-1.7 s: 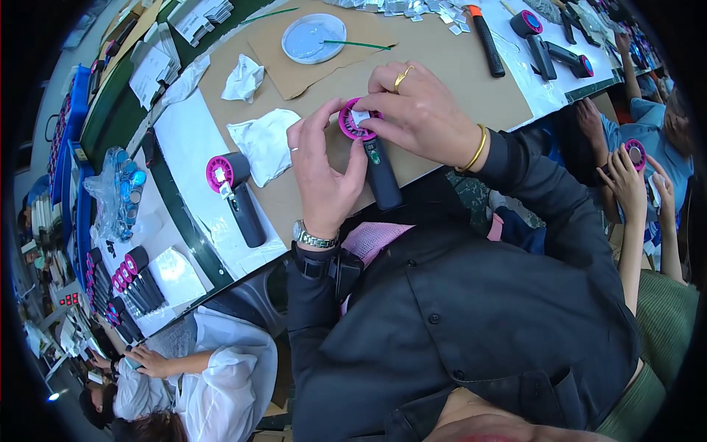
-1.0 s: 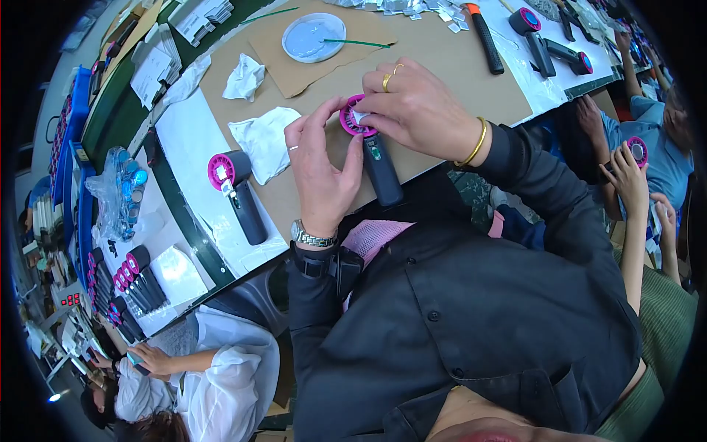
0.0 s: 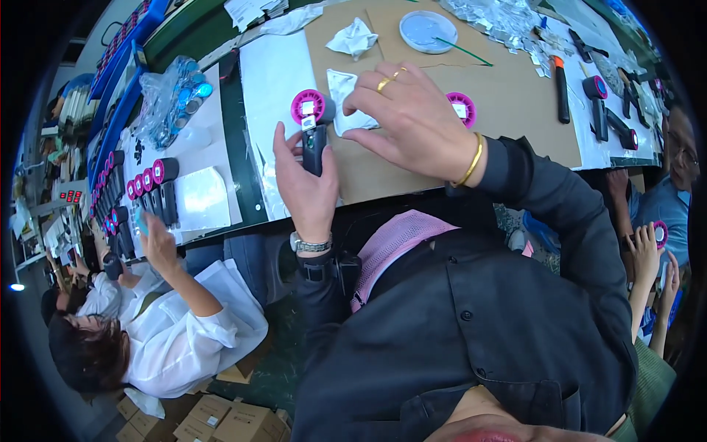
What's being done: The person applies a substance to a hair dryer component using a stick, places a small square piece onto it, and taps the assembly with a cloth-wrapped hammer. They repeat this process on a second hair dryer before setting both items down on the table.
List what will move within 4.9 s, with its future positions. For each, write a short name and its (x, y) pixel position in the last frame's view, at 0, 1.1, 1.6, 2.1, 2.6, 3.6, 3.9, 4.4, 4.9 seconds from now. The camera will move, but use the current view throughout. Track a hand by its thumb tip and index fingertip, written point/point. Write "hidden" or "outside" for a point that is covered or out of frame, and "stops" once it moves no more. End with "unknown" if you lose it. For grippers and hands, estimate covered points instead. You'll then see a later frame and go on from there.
dark gray hair dryer with pink ring: (458, 110) (458, 110) (458, 110) (458, 110) (458, 110) (449, 136) (463, 150) (475, 191) (477, 185)
dark gray hair dryer with pink ring: (313, 131) (349, 165) (350, 165) (351, 166) (351, 166) (340, 159) stops
left hand: (328, 150)/(280, 123) (374, 179)/(312, 143) (373, 179)/(312, 143) (373, 180)/(310, 143) (374, 179)/(313, 142) (470, 133)/(426, 72) (473, 162)/(449, 91) (495, 226)/(470, 141) (497, 217)/(456, 129)
right hand: (357, 132)/(353, 111) (353, 148)/(343, 135) (350, 149)/(344, 133) (351, 144)/(342, 130) (358, 153)/(351, 144) (485, 132)/(497, 96) (468, 154)/(487, 92) (481, 214)/(505, 118) (482, 204)/(497, 123)

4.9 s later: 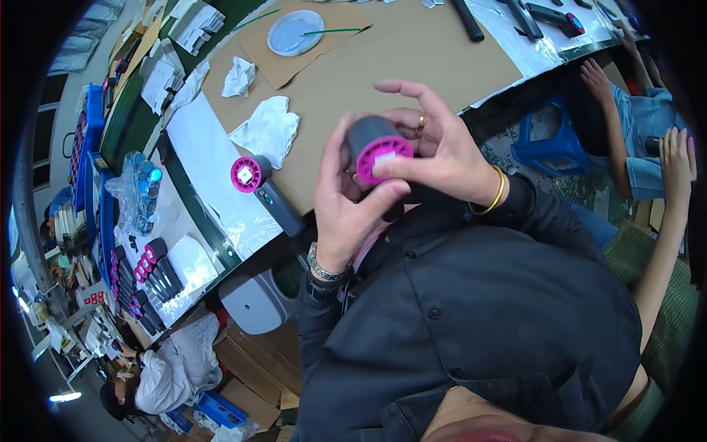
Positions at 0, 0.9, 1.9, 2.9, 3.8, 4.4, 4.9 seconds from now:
dark gray hair dryer with pink ring: (381, 160) (222, 213) (232, 209) stops
dark gray hair dryer with pink ring: (263, 191) (263, 191) (263, 191) (285, 187) (290, 163) (306, 132) (309, 134)
white cloth: (266, 130) (271, 131) (328, 178) (243, 108) stops
left hand: (412, 184)/(341, 116) (241, 210)/(189, 231) (307, 179)/(296, 166) (307, 184)/(235, 191) (307, 162)/(233, 162) (322, 132)/(254, 122) (319, 142)/(273, 128)
right hand: (383, 180)/(374, 88) (309, 125)/(301, 116) (314, 184)/(312, 184) (275, 182)/(259, 121) (310, 92)/(302, 57) (339, 19)/(348, 15) (340, 25)/(348, 26)

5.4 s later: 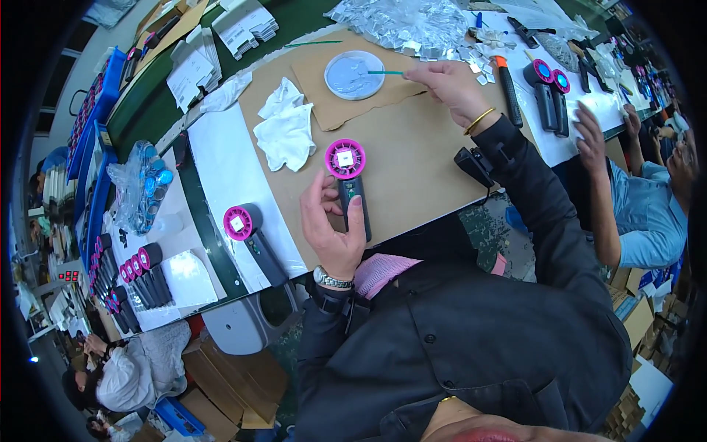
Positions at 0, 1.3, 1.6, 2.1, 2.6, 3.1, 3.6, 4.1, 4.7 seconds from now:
dark gray hair dryer with pink ring: (253, 240) (253, 240) (253, 240) (253, 240) (253, 240) (253, 240) (250, 242) (259, 234) (307, 203)
thin green stick: (392, 73) (377, 157) (374, 165) (376, 167) (381, 162) (382, 145) (394, 75) (380, 77) (377, 53)
right hand: (407, 70)/(405, 73) (408, 163)/(402, 153) (416, 178)/(396, 167) (428, 188)/(396, 174) (416, 177)/(404, 165) (413, 146)/(404, 148) (410, 74)/(409, 77) (392, 73)/(396, 80) (402, 59)/(399, 65)

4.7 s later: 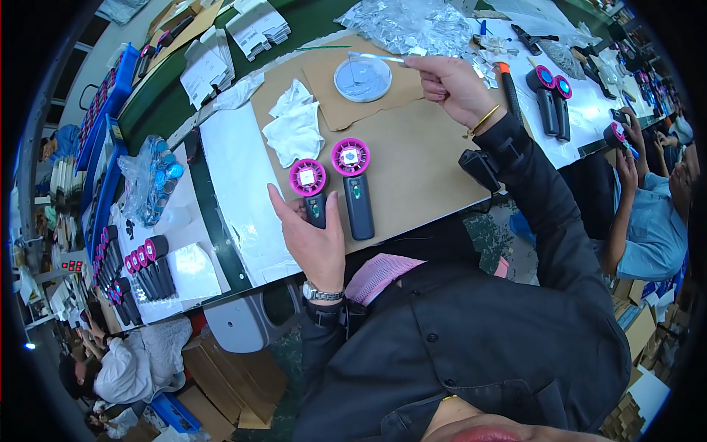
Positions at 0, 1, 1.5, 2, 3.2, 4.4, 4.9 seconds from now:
thin green stick: (383, 59) (392, 78) (399, 67) (387, 55) (332, 182) (333, 166) (335, 161)
left hand: (327, 199)/(268, 186) (302, 216)/(283, 196) (304, 216)/(285, 196) (305, 215)/(284, 197) (318, 211)/(288, 194) (316, 211)/(289, 194) unknown
right hand: (408, 64)/(405, 70) (407, 74)/(411, 77) (417, 69)/(417, 75) (418, 60)/(408, 64) (391, 192)/(351, 184) (367, 172)/(354, 160) (366, 160)/(357, 153)

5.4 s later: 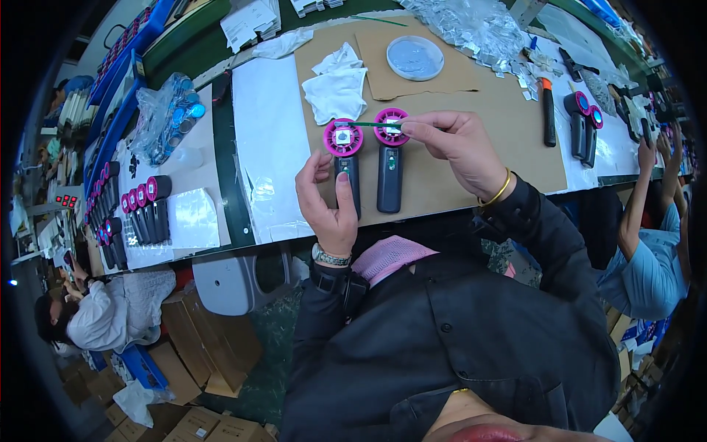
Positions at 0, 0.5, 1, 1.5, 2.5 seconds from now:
thin green stick: (377, 125) (374, 125) (373, 130) (374, 120) (458, 65)
right hand: (409, 128)/(397, 124) (407, 126)/(395, 125) (403, 129)/(393, 126) (409, 120)/(396, 116) (507, 99)/(459, 97)

